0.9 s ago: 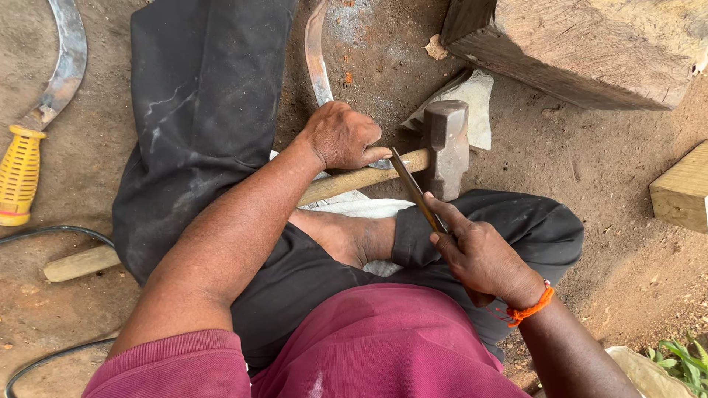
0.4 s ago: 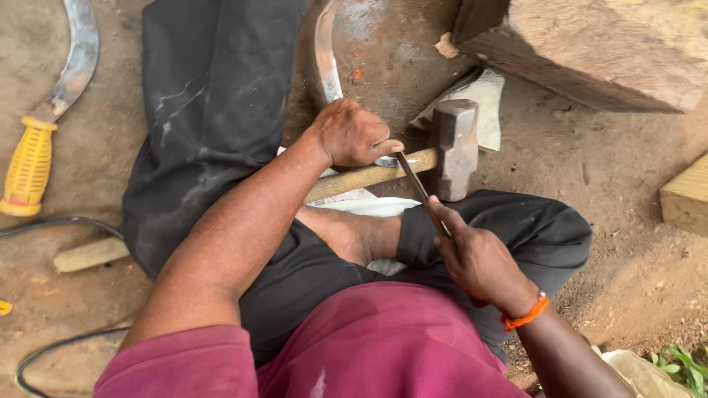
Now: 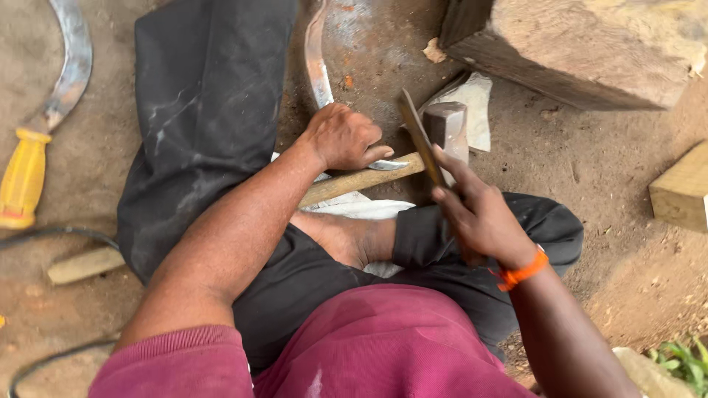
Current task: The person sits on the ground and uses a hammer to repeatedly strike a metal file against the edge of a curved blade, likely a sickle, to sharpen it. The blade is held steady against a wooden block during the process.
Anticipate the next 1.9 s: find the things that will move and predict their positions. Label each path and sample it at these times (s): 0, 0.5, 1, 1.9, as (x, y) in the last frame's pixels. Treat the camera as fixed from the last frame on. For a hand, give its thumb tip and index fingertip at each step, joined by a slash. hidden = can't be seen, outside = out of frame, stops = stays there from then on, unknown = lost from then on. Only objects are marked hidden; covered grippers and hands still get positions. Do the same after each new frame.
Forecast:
metal file with wooden handle: (426, 149) (423, 202) (421, 204) (388, 147)
right hand: (435, 197)/(433, 156) (433, 235)/(428, 192) (429, 239)/(427, 194) (394, 180)/(396, 140)

